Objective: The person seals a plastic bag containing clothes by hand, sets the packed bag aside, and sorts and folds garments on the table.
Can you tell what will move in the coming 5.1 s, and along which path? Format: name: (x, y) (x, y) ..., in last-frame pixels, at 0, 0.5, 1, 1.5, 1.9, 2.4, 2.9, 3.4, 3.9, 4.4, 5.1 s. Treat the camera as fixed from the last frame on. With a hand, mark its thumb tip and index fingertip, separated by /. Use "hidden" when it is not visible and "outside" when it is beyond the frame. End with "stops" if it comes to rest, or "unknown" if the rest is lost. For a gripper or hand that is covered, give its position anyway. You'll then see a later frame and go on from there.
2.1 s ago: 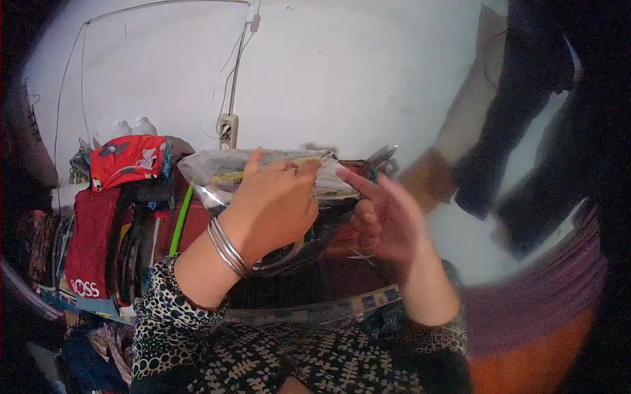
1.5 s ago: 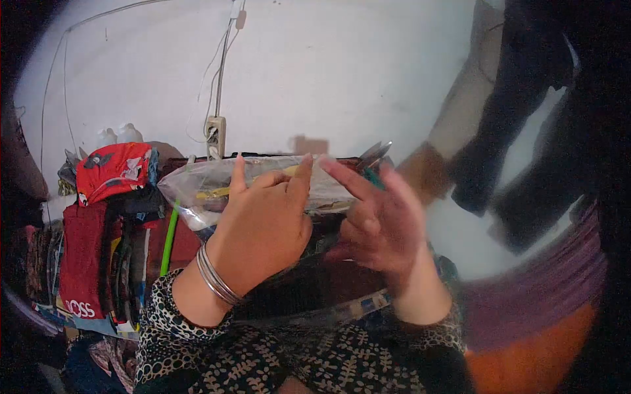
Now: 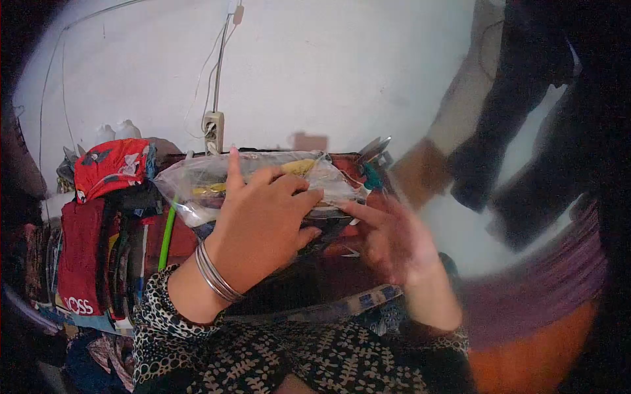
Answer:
clear plastic bag of folded clothes: (271, 205) (272, 206) (270, 205) (280, 211) (272, 191) (253, 203) (275, 184) (170, 171) (158, 168) (151, 161) (164, 170)
left hand: (310, 231)/(316, 195) (308, 230)/(312, 194) (309, 229)/(307, 190) (313, 223)/(303, 188) (255, 166)/(256, 159) (214, 153)/(213, 149) (254, 152)/(247, 142) (184, 156)/(176, 137) (179, 162)/(178, 134) (179, 159)/(174, 134) (177, 157)/(174, 137)
right hand: (395, 192)/(348, 201) (412, 189)/(387, 183) (360, 228)/(350, 196) (336, 242)/(331, 202) (424, 190)/(422, 179) (428, 244)/(431, 246) (435, 246)/(437, 245) (386, 213)/(378, 201) (217, 100)/(231, 114) (183, 92)/(193, 105) (238, 98)/(234, 117)

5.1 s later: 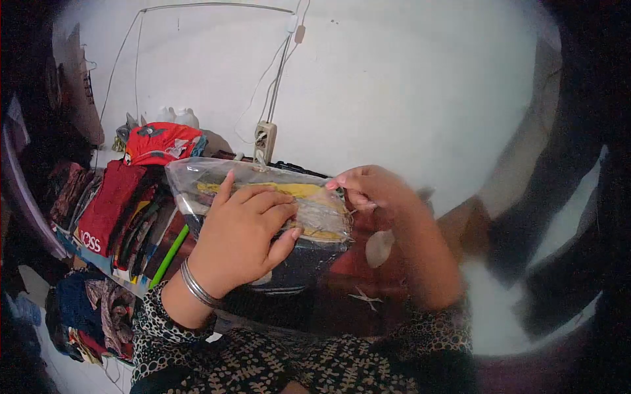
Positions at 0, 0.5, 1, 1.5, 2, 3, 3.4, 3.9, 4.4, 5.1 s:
clear plastic bag of folded clothes: (271, 227) (272, 226) (271, 224) (270, 224) (274, 226) (290, 219) (265, 223) (254, 221) (265, 215) (266, 209)
right hand: (338, 180)/(330, 190) (321, 198)/(332, 192) (319, 191)/(331, 191) (313, 186)/(316, 171) (308, 192)/(310, 165) (444, 320)/(447, 324) (443, 317)/(444, 323) (411, 292)/(411, 283) (313, 201)/(317, 195) (298, 198)/(308, 190)

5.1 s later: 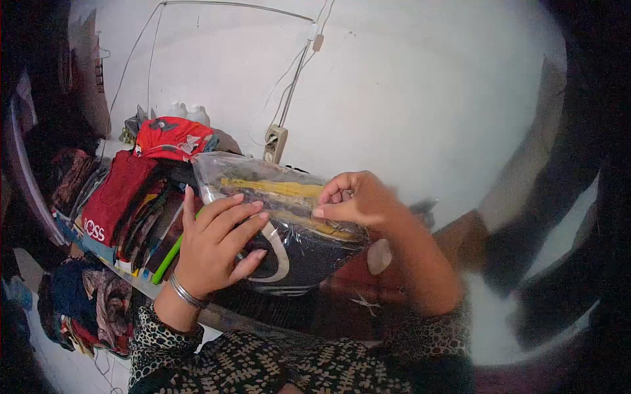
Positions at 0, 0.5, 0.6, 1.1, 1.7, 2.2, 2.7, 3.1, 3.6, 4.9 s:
clear plastic bag of folded clothes: (286, 225) (285, 220) (285, 220) (286, 225) (259, 231) (262, 227) (260, 224) (253, 225) (254, 224) (263, 228)
left hand: (259, 252)/(264, 218) (257, 251)/(259, 216) (257, 251)/(258, 216) (258, 255)/(265, 221) (199, 193)/(193, 148) (211, 167)/(217, 155) (211, 163)/(218, 152) (205, 162)/(213, 153) (193, 176)/(211, 166) (222, 197)/(211, 160)
right hand: (317, 216)/(325, 208) (312, 205)/(320, 163) (311, 198)/(318, 162) (332, 219)/(325, 198) (285, 242)/(312, 203) (225, 229)/(240, 186) (216, 216)/(233, 178) (215, 218)/(226, 183) (214, 224)/(222, 187) (252, 237)/(245, 212)

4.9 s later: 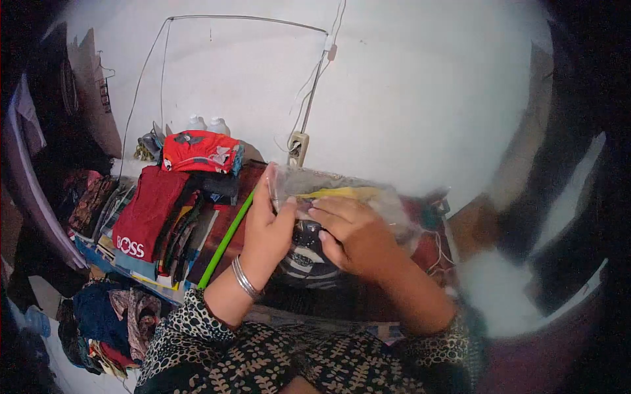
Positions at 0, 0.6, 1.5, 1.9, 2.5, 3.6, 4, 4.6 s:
clear plastic bag of folded clothes: (333, 225) (325, 228) (319, 223) (327, 222) (333, 221) (342, 213) (354, 219) (344, 220)
left hand: (289, 201)/(272, 168) (289, 209)/(300, 177) (299, 224)/(314, 191) (303, 226)/(315, 194) (330, 176)/(321, 188) (305, 247)/(327, 197) (308, 234)/(328, 195) (281, 216)/(310, 191)
right hand: (327, 232)/(318, 212) (319, 196)/(311, 189) (333, 224)/(331, 212) (325, 240)/(322, 214) (329, 239)/(323, 212) (337, 221)/(335, 201) (317, 237)/(321, 209) (459, 256)/(463, 250)

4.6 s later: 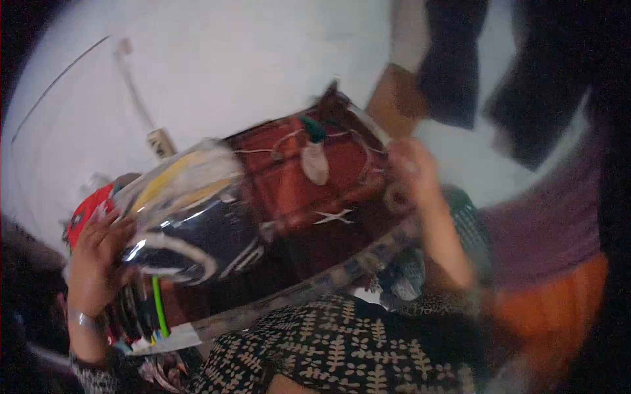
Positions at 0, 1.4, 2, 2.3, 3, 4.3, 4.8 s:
clear plastic bag of folded clothes: (192, 215) (137, 236) (167, 226) (155, 235) stops
left hand: (127, 266)/(125, 225) (105, 272)/(99, 235) (169, 254)/(146, 186) (164, 264)/(131, 192) (157, 274)/(147, 232) (149, 267)/(127, 241) (151, 267)/(136, 218)
right hand: (389, 159)/(391, 146) (428, 176)/(423, 175) (110, 198)/(114, 206) (180, 189)/(157, 213) (202, 208)/(159, 241) (187, 271)/(145, 231) (162, 288)/(128, 247)

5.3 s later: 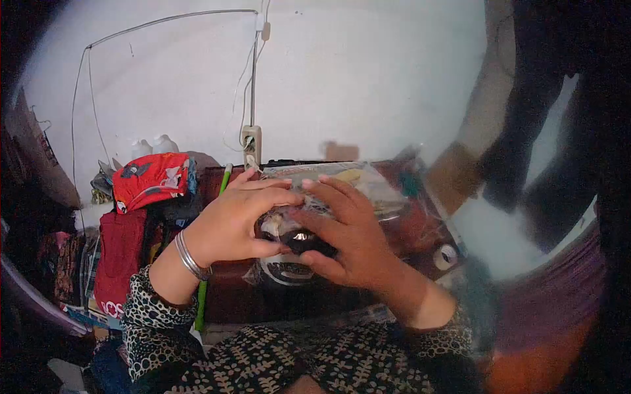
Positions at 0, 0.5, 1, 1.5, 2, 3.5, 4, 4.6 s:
clear plastic bag of folded clothes: (315, 219) (327, 220) (320, 218) (303, 218) (289, 220) (198, 203) (207, 205) (212, 204)
left hand: (278, 247)/(295, 200) (280, 247)/(296, 207) (253, 240)/(276, 196) (246, 238)/(259, 182) (235, 249)/(223, 202) (181, 224)/(175, 182) (187, 228)/(181, 193) (189, 227)/(189, 166)
right hand: (300, 259)/(296, 216) (412, 255)/(413, 231) (475, 248)/(478, 249) (451, 246)/(453, 248) (468, 223)/(467, 221) (208, 165)/(224, 162) (221, 173)/(236, 140) (213, 202)/(222, 172)

